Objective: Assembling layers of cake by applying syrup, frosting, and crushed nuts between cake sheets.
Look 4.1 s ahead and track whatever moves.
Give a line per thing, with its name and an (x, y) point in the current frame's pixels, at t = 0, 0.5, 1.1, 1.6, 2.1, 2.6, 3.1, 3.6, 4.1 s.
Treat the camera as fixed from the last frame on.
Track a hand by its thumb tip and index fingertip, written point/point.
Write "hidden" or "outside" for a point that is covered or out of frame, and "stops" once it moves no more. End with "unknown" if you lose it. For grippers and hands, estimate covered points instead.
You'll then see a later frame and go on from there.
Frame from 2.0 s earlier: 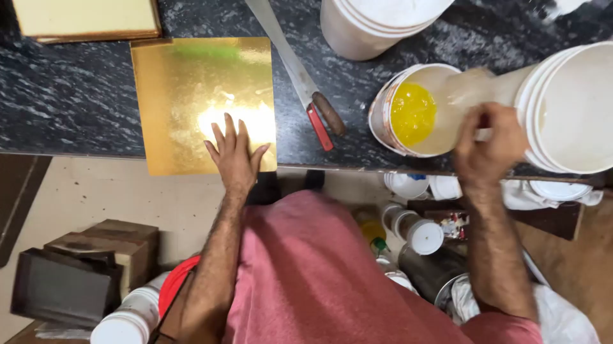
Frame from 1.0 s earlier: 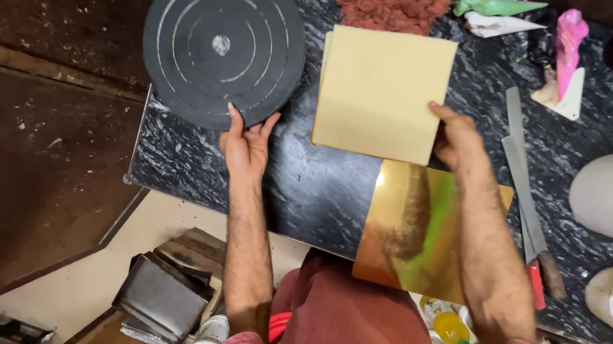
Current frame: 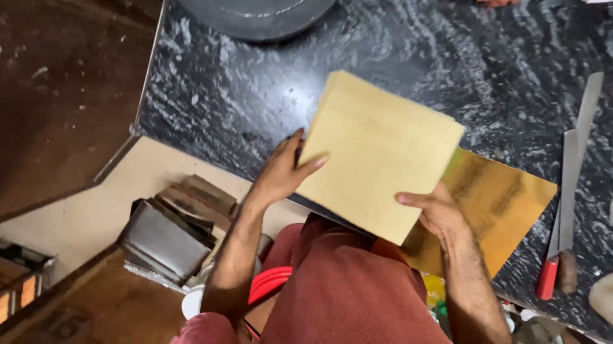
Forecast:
single square sponge cake sheet: (381, 156) (321, 142) (457, 227) (478, 228) (481, 213) (489, 212) stops
stack of square sponge cake sheets: (377, 158) (322, 140) (312, 142) stops
left hand: (317, 160)/(296, 129) (296, 157)/(244, 131) (417, 219)/(410, 198) (427, 221)/(413, 200) (489, 221)/(481, 179) (534, 239)/(546, 196) (507, 294)/(523, 279) (369, 224)/(355, 219) (387, 230)/(381, 229)
right hand: (398, 198)/(401, 167) (347, 171)/(377, 143) (485, 245)/(495, 224) (514, 250)/(556, 248) (507, 237)/(545, 229) outside outside outside outside

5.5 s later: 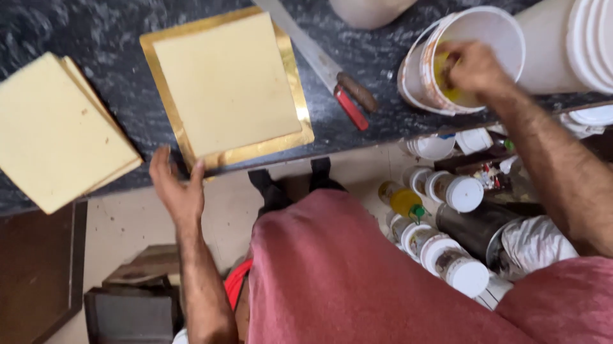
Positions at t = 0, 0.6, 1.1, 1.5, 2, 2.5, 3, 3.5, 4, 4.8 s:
small clear plastic cup: (448, 69) (483, 61) (363, 77) (227, 115) (198, 113) (173, 55) (151, 17) (226, 11) (308, 0) (250, 17)
left hand: (202, 163)/(167, 147) (230, 170)/(179, 131) (233, 163)/(179, 126) (231, 161)/(177, 121) (229, 164)/(173, 119) (214, 139)/(165, 91) (202, 95)/(152, 54) (249, 93)/(192, 51) (297, 110)/(269, 46) (237, 83)/(188, 53)
right hand: (449, 76)/(433, 57) (508, 65)/(502, 44) (376, 77)/(375, 59) (243, 111)/(233, 95) (207, 108)/(202, 92) (185, 50)/(179, 34) outside/(158, 7) outside outside (269, 1)/(260, 8)

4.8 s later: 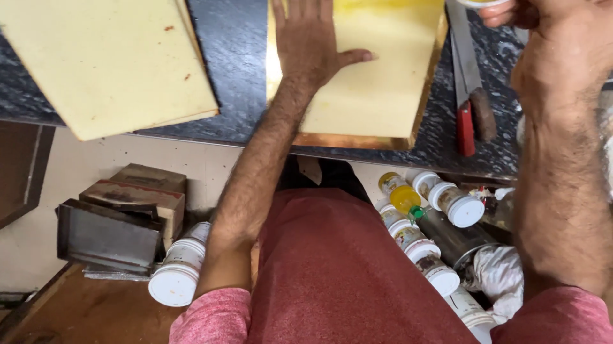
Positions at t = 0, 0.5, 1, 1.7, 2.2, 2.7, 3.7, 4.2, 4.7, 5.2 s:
small clear plastic cup: (482, 2) (496, 19) (447, 20) (459, 36) (464, 46) (463, 65) (447, 91) (409, 134) outside outside
left hand: (374, 58)/outside (397, 130)/(385, 40) (356, 74)/(301, 1) (365, 121)/(329, 41) (373, 107)/(329, 24) (379, 164)/(366, 84) (378, 174)/(368, 98) (372, 151)/(325, 79) (397, 125)/(339, 76) (413, 140)/(345, 100)
right hand: outside (545, 12)/outside (496, 16)/(485, 18) (505, 45)/(513, 30) (511, 56)/(521, 42) (504, 80)/(507, 59) (469, 101)/(472, 98) (415, 151)/(418, 158) outside (591, 138)/(571, 122)

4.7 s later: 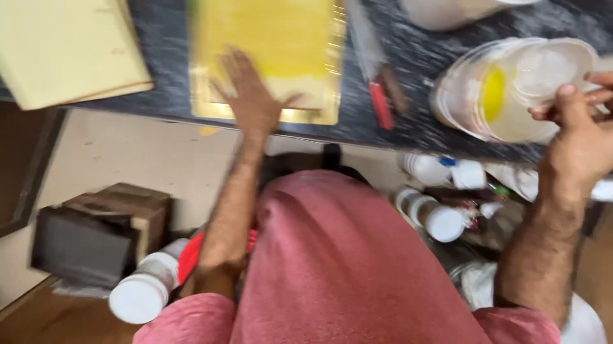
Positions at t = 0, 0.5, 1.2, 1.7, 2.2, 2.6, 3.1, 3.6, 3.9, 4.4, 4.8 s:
small clear plastic cup: (551, 75) (542, 83) (532, 93) (400, 55) (252, 39) (286, 38) (349, 47) (275, 46) (243, 40) (324, 54) (335, 67)
left hand: (305, 96)/(248, 53) (318, 108)/(254, 74) (329, 97)/(258, 60) (279, 100)/(213, 79) (272, 107)/(206, 66) (285, 102)/(222, 69) (372, 132)/(308, 93) (294, 94)/(215, 96) (271, 91)/(206, 89) (337, 100)/(261, 105) (369, 107)/(291, 110)
right hand: (557, 93)/(581, 81) (488, 104)/(470, 92) (559, 102)/(557, 74) (428, 52)/(430, 27) (264, 28)/(261, 14) (302, 32)/(296, 14) (366, 41)/(364, 24) (291, 40)/(285, 23) (257, 32)/(252, 10) (340, 49)/(339, 32) (353, 62)/(346, 43)

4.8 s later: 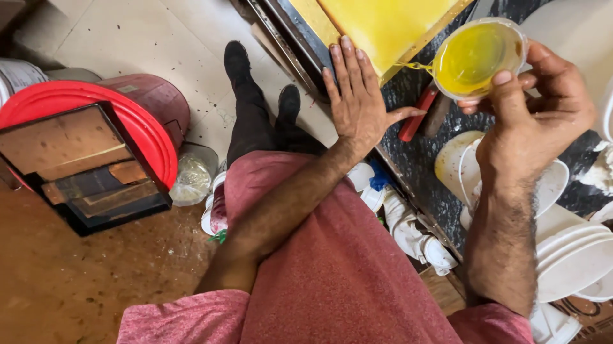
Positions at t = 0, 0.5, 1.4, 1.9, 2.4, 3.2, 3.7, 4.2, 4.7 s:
small clear plastic cup: (479, 58) outside outside outside outside (492, 25) outside outside outside
left hand: (423, 114)/(356, 49) (393, 31)/outside outside outside outside (353, 98)/outside outside (373, 30)/outside (435, 37)/outside
right hand: (506, 72)/(522, 47) outside outside outside outside (514, 45)/(537, 29) outside outside outside

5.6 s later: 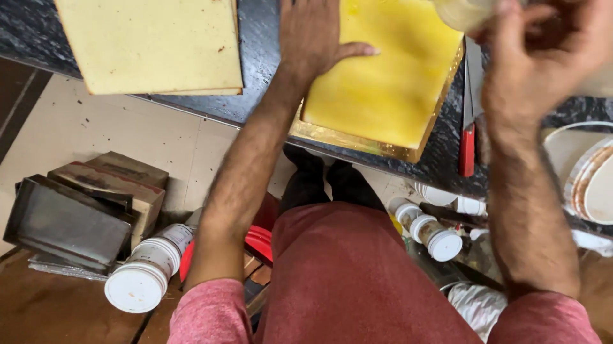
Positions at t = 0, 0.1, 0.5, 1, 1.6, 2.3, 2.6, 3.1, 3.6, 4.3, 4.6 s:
small clear plastic cup: (469, 10) (507, 40) (491, 136) (478, 69) outside (612, 170) (604, 163) (585, 161) (455, 67) (502, 55) (538, 28)
right hand: (510, 11)/outside (533, 55)/(564, 39) (500, 157)/(514, 164) (496, 101)/(511, 112) outside outside outside (586, 174)/(594, 164) (484, 114)/(512, 99) (527, 89)/(547, 83) (568, 31)/(587, 15)

